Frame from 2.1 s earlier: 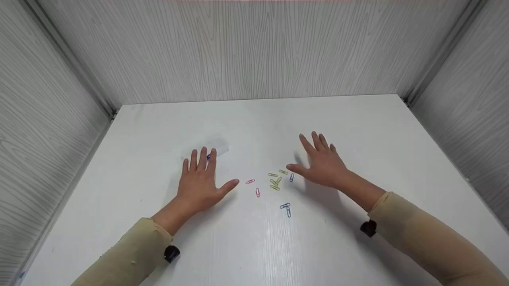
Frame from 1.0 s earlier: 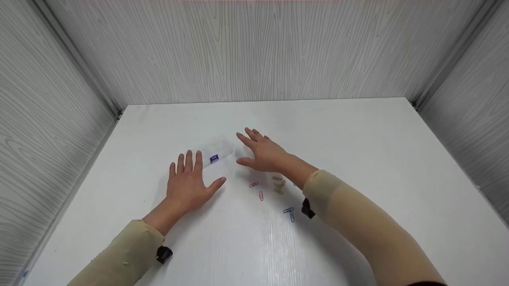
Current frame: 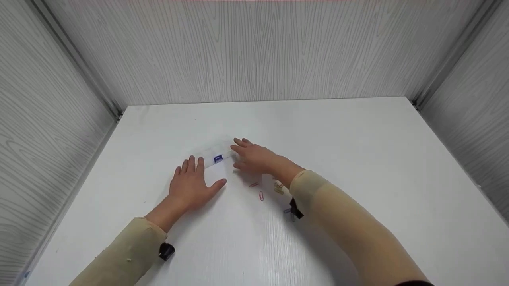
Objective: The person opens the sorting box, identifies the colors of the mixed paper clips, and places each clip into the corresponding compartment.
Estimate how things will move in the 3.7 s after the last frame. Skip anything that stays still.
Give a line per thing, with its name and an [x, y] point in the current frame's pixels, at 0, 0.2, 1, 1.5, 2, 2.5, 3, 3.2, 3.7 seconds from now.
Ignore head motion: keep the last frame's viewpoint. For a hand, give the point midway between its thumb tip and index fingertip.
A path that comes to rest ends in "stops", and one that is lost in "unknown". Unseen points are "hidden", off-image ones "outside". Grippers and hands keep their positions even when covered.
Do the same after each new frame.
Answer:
clear plastic sorting box with blue latch: [215, 153] [220, 152] [255, 151] [263, 152] [265, 152] stops
left hand: [208, 166] [212, 165] [242, 159] [250, 159] unknown
right hand: [229, 152] [237, 150] [273, 151] [281, 152] unknown

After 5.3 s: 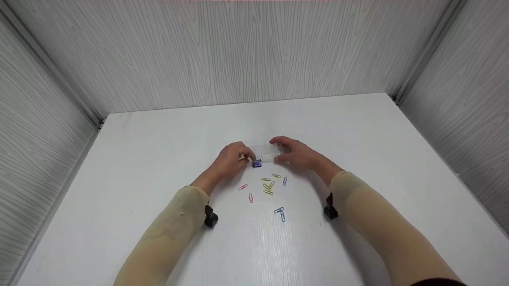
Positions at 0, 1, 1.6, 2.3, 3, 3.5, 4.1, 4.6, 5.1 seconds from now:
left hand: [248, 157] [239, 146] [238, 144] [230, 123] [231, 126] [234, 134] [235, 148] stops

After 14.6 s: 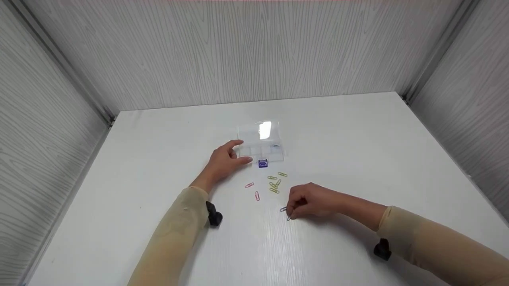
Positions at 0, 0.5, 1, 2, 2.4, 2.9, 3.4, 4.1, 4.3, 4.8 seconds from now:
blue paper clip: [289, 217] [289, 217] [287, 187] [275, 138] [277, 146] stops
right hand: [286, 213] [288, 210] [285, 183] [274, 136] [277, 134] [285, 161] [282, 194] [281, 205] stops

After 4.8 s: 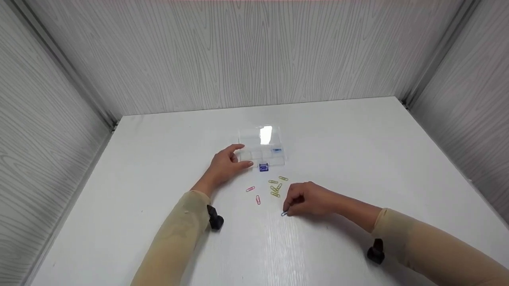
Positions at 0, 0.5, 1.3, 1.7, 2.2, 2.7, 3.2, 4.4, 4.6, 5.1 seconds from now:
blue paper clip: [285, 213] [285, 214] [286, 212] [284, 210] [285, 194] [279, 147] [276, 144] [276, 149] stops
right hand: [283, 209] [283, 210] [284, 207] [283, 203] [284, 189] [279, 143] [275, 140] [282, 171] stops

